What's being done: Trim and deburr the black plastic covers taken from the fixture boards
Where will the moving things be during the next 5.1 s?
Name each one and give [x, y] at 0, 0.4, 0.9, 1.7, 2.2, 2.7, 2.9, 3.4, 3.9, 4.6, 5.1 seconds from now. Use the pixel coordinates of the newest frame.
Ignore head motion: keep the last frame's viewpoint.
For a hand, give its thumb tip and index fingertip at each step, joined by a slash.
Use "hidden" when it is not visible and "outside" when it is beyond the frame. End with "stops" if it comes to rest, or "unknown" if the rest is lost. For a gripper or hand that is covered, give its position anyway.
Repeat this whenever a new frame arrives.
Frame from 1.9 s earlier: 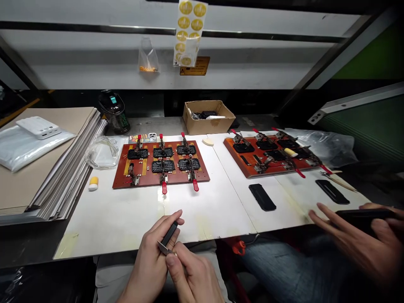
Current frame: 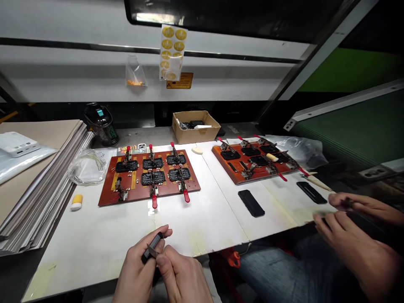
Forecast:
metal utility knife: [158, 257] [154, 257] [181, 231] [174, 231] [159, 251] [175, 246] [175, 257] [217, 257] [189, 241] [167, 243] [162, 244]
black plastic cover: [152, 247] [150, 248] [150, 258] [152, 250] [153, 249] [156, 289] [155, 301] [159, 268] [168, 253] [166, 232] [164, 234]
left hand: [163, 239]/[168, 229] [161, 239]/[166, 230] [162, 250]/[166, 237] [166, 243]/[171, 232] [166, 241]/[171, 234] [173, 270]/[180, 281] [176, 284]/[184, 289] [169, 247]/[173, 236] [173, 253]/[175, 245] [167, 239]/[176, 221] [167, 239]/[174, 221]
right hand: [161, 253]/[164, 271] [156, 252]/[155, 268] [182, 231]/[183, 250] [173, 234]/[172, 249] [162, 247]/[163, 264] [168, 248]/[166, 260] [174, 260]/[168, 272] [196, 240]/[194, 236] [173, 244]/[174, 243] [165, 247]/[164, 260] [163, 247]/[161, 259]

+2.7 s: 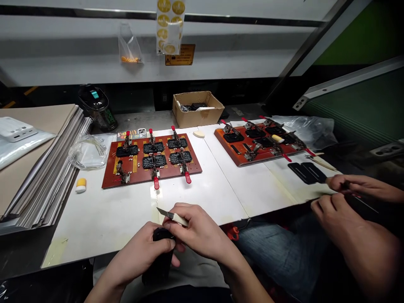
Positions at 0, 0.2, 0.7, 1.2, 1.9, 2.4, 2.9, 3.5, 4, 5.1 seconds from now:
metal utility knife: [176, 218] [176, 223] [210, 215] [186, 211] [166, 218] [163, 219] [164, 220] [176, 211] [182, 213] [195, 201]
black plastic cover: [160, 255] [160, 264] [162, 238] [171, 226] [169, 209] [166, 210] [164, 211] [164, 212] [159, 212] [139, 209]
yellow and white rubbing tool: [81, 185] [81, 185] [81, 185] [81, 185] [81, 185] [81, 185] [81, 185] [81, 185] [81, 185] [161, 237]
left hand: [176, 240]/[182, 249] [179, 251]/[186, 256] [171, 220]/[175, 211] [175, 227]/[178, 220] [170, 215]/[178, 198] [169, 215]/[176, 199] [168, 213]/[173, 199] [167, 211]/[173, 200] [147, 209]/[144, 194] [145, 247]/[144, 221]
right hand: [171, 221]/[168, 231] [176, 231]/[171, 241] [198, 214]/[195, 210] [175, 218]/[176, 218] [168, 220]/[167, 232] [165, 221]/[164, 231] [163, 222]/[165, 237] [174, 213]/[178, 226] [169, 214]/[171, 217] [153, 231]/[153, 227]

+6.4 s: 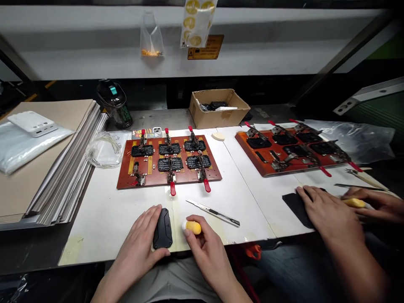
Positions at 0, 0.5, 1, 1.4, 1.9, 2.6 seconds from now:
yellow and white rubbing tool: [192, 227] [169, 244] [177, 234] [163, 227] [166, 228] [170, 221]
right hand: [187, 230]/[187, 223] [169, 244]/[163, 235] [177, 236]/[172, 227] [168, 234]/[163, 231] [169, 230]/[165, 227] [172, 229]/[170, 228]

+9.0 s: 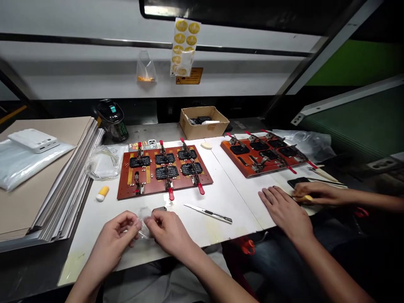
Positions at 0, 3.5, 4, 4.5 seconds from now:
left hand: [143, 223]/[139, 226] [185, 165]/[184, 158] [196, 155]/[188, 148] [189, 157]/[188, 150]

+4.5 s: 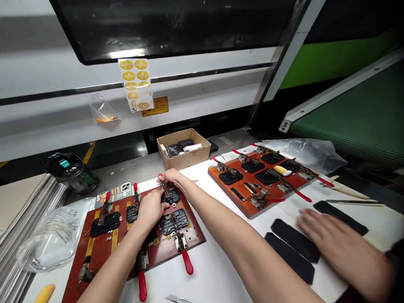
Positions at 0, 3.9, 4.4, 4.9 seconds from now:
metal utility knife: [180, 300] outside outside outside
black plastic cover: [170, 197] outside outside outside
red-handled toggle clamp: [164, 183] [155, 188] stops
left hand: [166, 203]/[164, 192] outside outside outside
right hand: [154, 175]/[156, 176] outside outside outside

